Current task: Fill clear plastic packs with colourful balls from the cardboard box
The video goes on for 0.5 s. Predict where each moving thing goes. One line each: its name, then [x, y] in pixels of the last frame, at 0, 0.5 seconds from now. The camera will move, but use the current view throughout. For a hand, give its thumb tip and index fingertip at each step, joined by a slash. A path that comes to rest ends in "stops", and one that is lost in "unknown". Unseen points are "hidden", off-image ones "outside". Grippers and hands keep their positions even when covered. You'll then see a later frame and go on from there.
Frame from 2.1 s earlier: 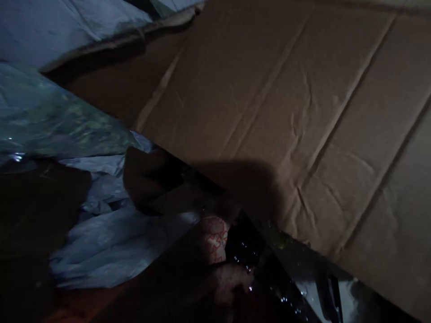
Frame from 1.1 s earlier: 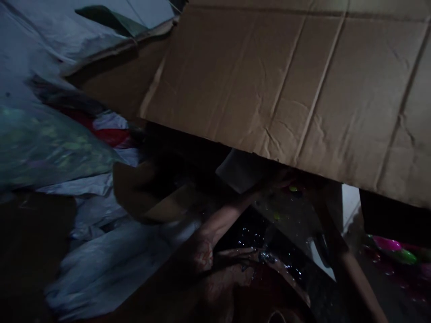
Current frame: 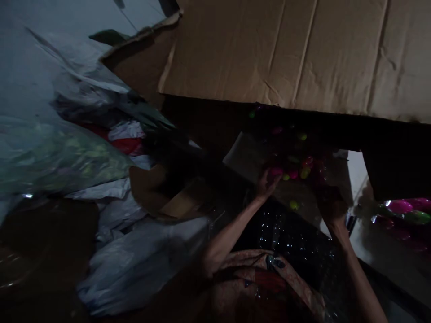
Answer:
left hand: [280, 175]/[275, 165] [268, 178]/[266, 171]
right hand: [319, 190]/[317, 187] [294, 206]/[293, 201]

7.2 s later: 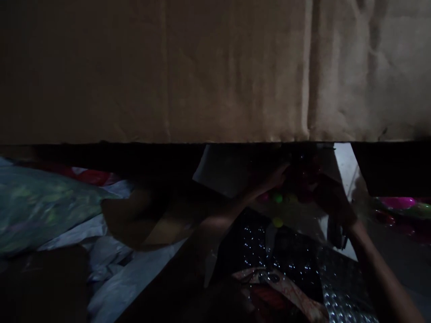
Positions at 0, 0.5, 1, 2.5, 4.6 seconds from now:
clear plastic pack of colourful balls: [293, 184] [290, 181] [282, 177] [294, 183] [277, 225]
left hand: [290, 174]/[295, 169] [281, 178]/[285, 170] [276, 200]/[281, 192] [281, 165]/[286, 156] [283, 190]/[277, 177]
right hand: [306, 185]/[309, 179] [305, 213]/[306, 204] [324, 204]/[324, 195] [324, 187]/[332, 180] unknown

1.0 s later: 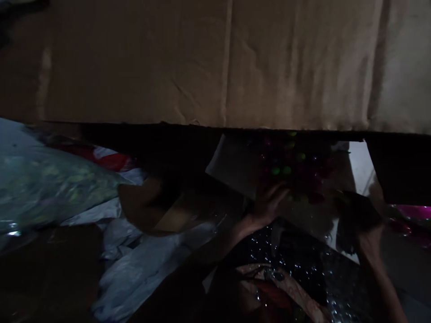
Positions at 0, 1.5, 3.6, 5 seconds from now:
clear plastic pack of colourful balls: [294, 175] [306, 183] [285, 222] [292, 195]
left hand: [286, 197]/[293, 190] [294, 164]/[299, 155] [294, 188]/[288, 175] [315, 245]/[330, 228]
right hand: [336, 205]/[335, 196] [337, 188]/[345, 183] unknown

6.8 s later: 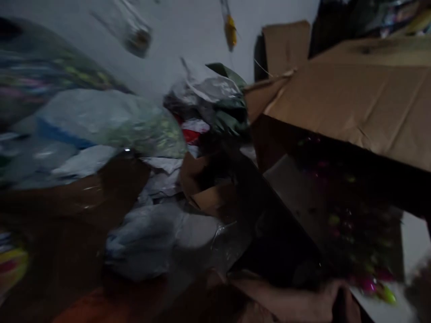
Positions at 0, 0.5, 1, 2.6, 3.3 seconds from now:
clear plastic pack of colourful balls: hidden [358, 232] [364, 235] [366, 258] [357, 238]

